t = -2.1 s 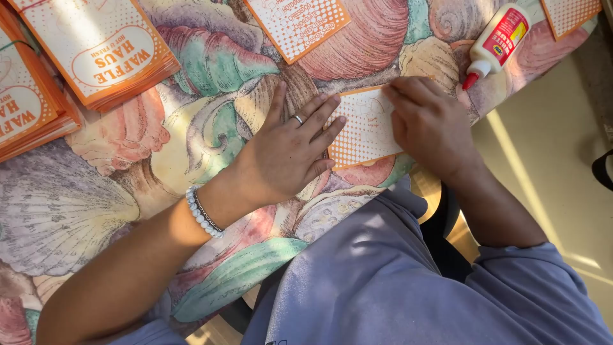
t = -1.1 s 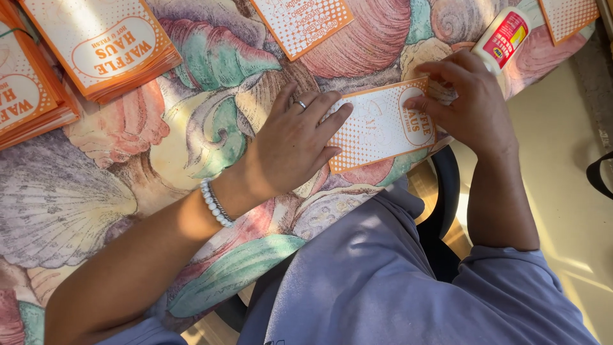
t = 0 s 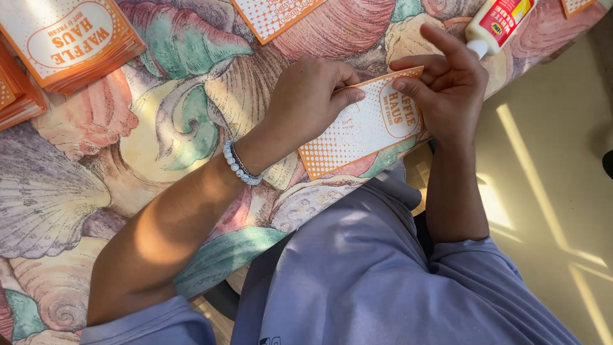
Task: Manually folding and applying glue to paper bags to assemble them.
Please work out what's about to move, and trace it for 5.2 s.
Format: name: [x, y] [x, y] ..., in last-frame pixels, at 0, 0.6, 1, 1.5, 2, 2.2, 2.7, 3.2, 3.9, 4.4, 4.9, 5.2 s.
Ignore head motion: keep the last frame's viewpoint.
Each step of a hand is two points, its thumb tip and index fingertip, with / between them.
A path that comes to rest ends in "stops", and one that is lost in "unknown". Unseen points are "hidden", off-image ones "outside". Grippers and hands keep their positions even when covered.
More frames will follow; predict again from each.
orange and white Waffle Haus paper bag: [358, 122] [358, 123] [368, 123] [366, 131] [366, 188] [366, 190] [370, 193] [361, 186] [354, 188] [351, 193] [351, 186] [354, 187]
left hand: [365, 95]/[358, 92] [363, 95]/[351, 99] [366, 95]/[359, 93] [387, 117]/[365, 117] [377, 89]/[398, 92] [384, 127]/[379, 125] [380, 149]/[378, 148] [369, 142]/[364, 146] [368, 141]/[368, 144] [369, 146]/[367, 150] [354, 131]/[344, 133] [346, 123]/[357, 129]
right hand: [390, 82]/[425, 28] [397, 75]/[434, 29] [400, 77]/[426, 74] [416, 67]/[424, 70] [382, 107]/[405, 63] [393, 133]/[400, 69] [382, 140]/[391, 122] [402, 146]/[401, 146] [398, 158]/[401, 153] [383, 144]/[392, 115] [401, 176]/[420, 120] [431, 195]/[447, 141]

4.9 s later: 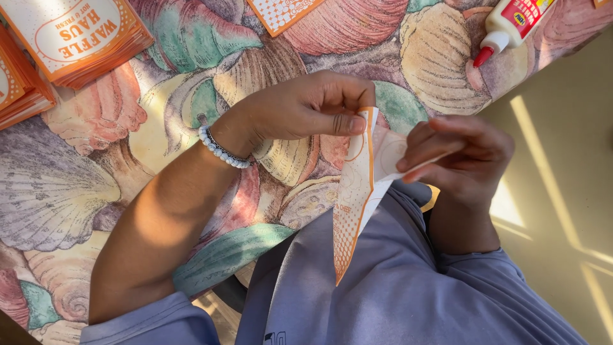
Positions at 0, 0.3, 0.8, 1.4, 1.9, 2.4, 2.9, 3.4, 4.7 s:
orange and white Waffle Haus paper bag: [360, 187] [363, 188] [351, 182] [350, 185] [349, 185] [347, 186] [345, 184] [344, 186] [344, 190]
left hand: [365, 130]/[353, 131] [357, 122]/[367, 128] [373, 120]/[370, 125] [373, 126]/[364, 130] [373, 127]/[365, 132] [373, 126]/[368, 130] [373, 124]/[371, 128] [372, 125]/[368, 131] [378, 127]/[375, 133]
right hand: [412, 176]/[434, 119] [443, 197]/[463, 142] [392, 158]/[411, 104] [381, 154]/[413, 72] [376, 156]/[410, 70] [376, 154]/[409, 69] [377, 152]/[409, 67] [383, 147]/[414, 60] [385, 137]/[417, 58]

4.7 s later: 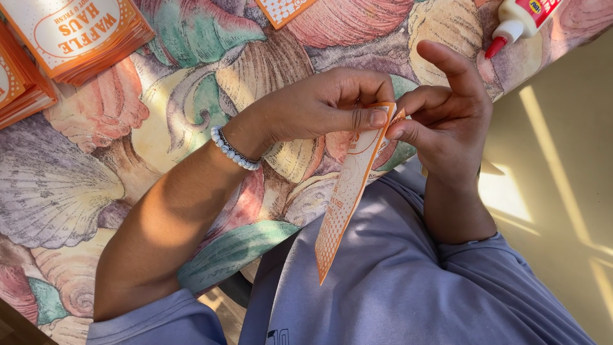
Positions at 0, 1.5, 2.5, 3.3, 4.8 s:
orange and white Waffle Haus paper bag: [351, 186] [350, 190] [347, 185] [341, 128] [350, 102]
left hand: [387, 121]/[383, 127] [392, 114]/[390, 123] [392, 113]/[389, 117] [371, 52]/[393, 54] [339, 153]/[327, 99]
right hand: [393, 131]/[427, 47] [401, 126]/[438, 44] [393, 119]/[419, 61] [409, 78]/[428, 76] [380, 60]/[356, 55]

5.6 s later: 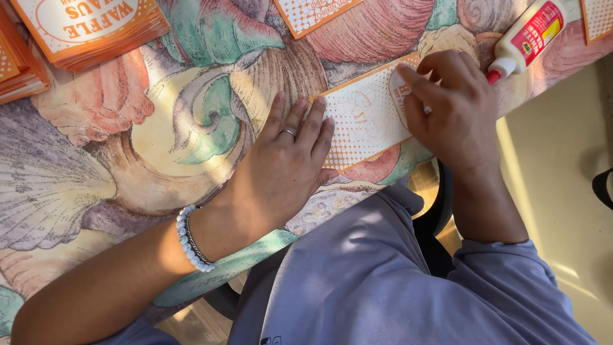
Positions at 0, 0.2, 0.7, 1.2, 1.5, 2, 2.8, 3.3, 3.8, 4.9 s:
orange and white Waffle Haus paper bag: [368, 115] [372, 112] [376, 115] [409, 130] [506, 130] outside [594, 41] [604, 24] [568, 30] outside
left hand: [338, 172]/[331, 120] [341, 171]/[333, 118] [334, 175]/[334, 121] [400, 105]/[377, 52] [397, 70]/[354, 96] [448, 35]/[424, 71] outside outside [419, 31]/[419, 42] [373, 29]/[376, 8]
right hand: [417, 79]/[400, 69] [408, 59]/[404, 43] [423, 52]/[417, 56] [437, 37]/[432, 23] [598, 6]/outside [428, 111]/[489, 50] [447, 99]/[500, 48] [460, 92]/[518, 41] [467, 92]/[526, 44] outside/[598, 13]

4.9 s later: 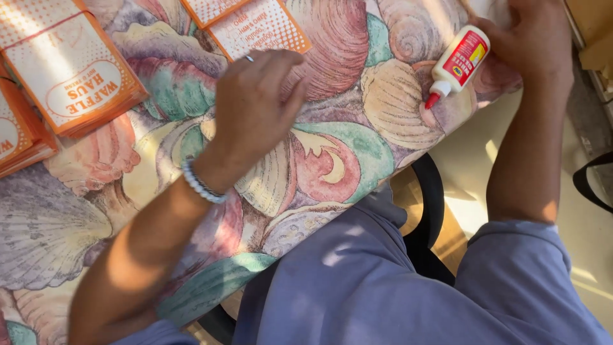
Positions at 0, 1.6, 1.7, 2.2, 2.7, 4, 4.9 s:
orange and white Waffle Haus paper bag: [484, 10] [483, 32] [483, 32] [483, 32] [483, 32] [483, 32] hidden
orange and white Waffle Haus paper bag: [257, 29] [248, 31] [247, 29] [266, 46] [296, 86] [316, 97] [313, 104]
white glue bottle with red tip: [461, 60] [461, 60] [461, 60] [461, 60] [461, 60] [382, 142] [347, 174]
left hand: [305, 77]/[304, 61] [252, 63]/[247, 76] [258, 61]/[251, 74] [290, 96]/[262, 97] [293, 102]/[278, 115] [295, 154]/[329, 123] [292, 170]/[328, 131]
right hand: [476, 21]/[520, 32] [406, 13]/[410, 4] [358, 31]/[362, 11] [319, 46]/[327, 53] [355, 117]/[369, 122] [357, 136]/[394, 117] [326, 165]/[350, 157]

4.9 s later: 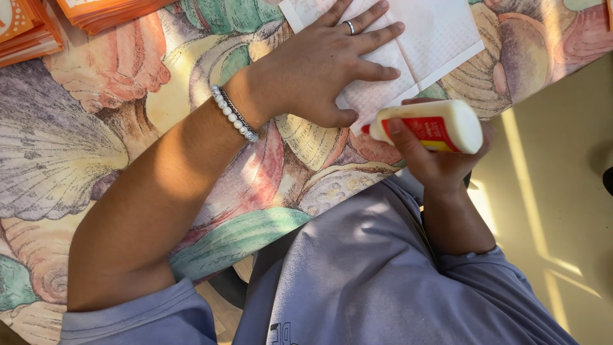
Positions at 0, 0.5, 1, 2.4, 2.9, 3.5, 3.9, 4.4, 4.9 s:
orange and white Waffle Haus paper bag: [395, 38] [394, 38] [394, 37] [397, 40] [364, 59] [404, 46] [395, 51] [388, 53] [388, 49]
white glue bottle with red tip: [428, 127] [449, 118] [490, 92] [495, 89] [567, 86] [515, 110] [449, 127] [441, 136] [444, 131]
left hand: [347, 119]/[398, 77] [347, 118]/[398, 77] [347, 118]/[397, 76] [348, 117]/[397, 74] [392, 129]/[397, 77] [429, 72]/[434, 24] [377, 121]/[385, 76] [373, 124]/[384, 77] [371, 127]/[382, 77]
right hand: [391, 117]/[422, 112] [421, 105]/[457, 108] [469, 80]/[523, 93] [476, 76]/[528, 88] [594, 80]/[568, 78] [467, 107]/[526, 82] [403, 121]/[430, 111] [406, 119]/[434, 118] [414, 114]/[477, 89]

